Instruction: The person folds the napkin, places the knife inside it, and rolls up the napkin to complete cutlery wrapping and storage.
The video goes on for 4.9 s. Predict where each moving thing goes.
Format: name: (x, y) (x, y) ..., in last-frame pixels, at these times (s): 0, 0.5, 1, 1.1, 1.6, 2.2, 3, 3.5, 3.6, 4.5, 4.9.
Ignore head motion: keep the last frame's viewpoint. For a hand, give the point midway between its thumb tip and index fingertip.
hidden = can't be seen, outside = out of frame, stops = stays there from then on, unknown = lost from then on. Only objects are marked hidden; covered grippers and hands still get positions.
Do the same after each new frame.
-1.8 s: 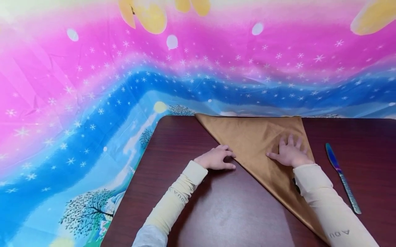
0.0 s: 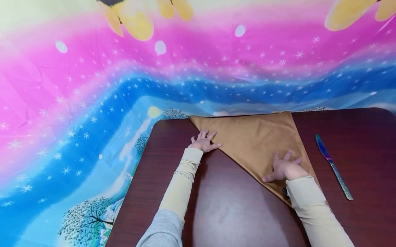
gold satin napkin: (267, 145) (267, 146) (267, 146) (266, 146) (263, 147) (260, 150) (251, 157) (247, 161) (246, 162) (240, 166) (241, 166)
right hand: (273, 167) (273, 167) (274, 169) (274, 169) (275, 170) (276, 173) (273, 179) (272, 181) (272, 182) (273, 184) (279, 185)

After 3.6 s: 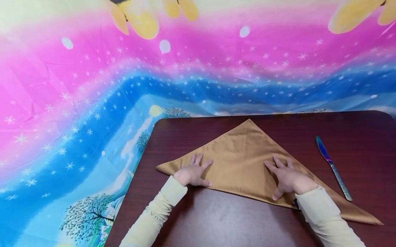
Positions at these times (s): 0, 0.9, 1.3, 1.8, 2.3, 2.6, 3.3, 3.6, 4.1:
left hand: (214, 173) (211, 180) (200, 179) (194, 181) (188, 181) (187, 182) (186, 183) (185, 184) (183, 187)
right hand: (272, 182) (273, 184) (279, 185) (282, 185) (288, 188) (289, 188) stops

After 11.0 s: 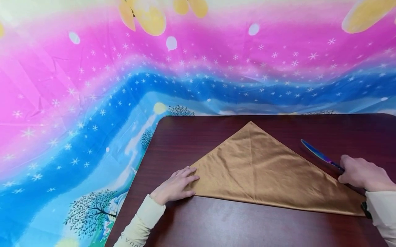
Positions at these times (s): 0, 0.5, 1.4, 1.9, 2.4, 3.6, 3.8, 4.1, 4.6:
iridescent table knife: hidden (330, 168) (317, 166) (310, 168) (301, 171) (288, 176) (285, 177) (281, 179) (275, 183)

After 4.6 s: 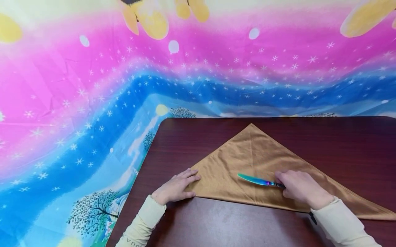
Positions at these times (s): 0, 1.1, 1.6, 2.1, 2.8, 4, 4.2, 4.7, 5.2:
iridescent table knife: (275, 185) (263, 193) (262, 195) (262, 196) (262, 196) (248, 185) stops
right hand: (287, 190) (275, 194) (274, 196) (275, 196) (276, 197) (280, 201) (286, 198) (303, 193) (295, 188)

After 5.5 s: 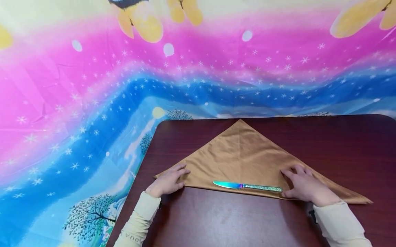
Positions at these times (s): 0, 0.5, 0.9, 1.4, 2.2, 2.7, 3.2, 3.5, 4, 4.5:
left hand: (188, 178) (174, 172) (163, 175) (159, 179) (161, 179) (165, 174) (173, 167) (178, 164) (185, 158) (193, 153)

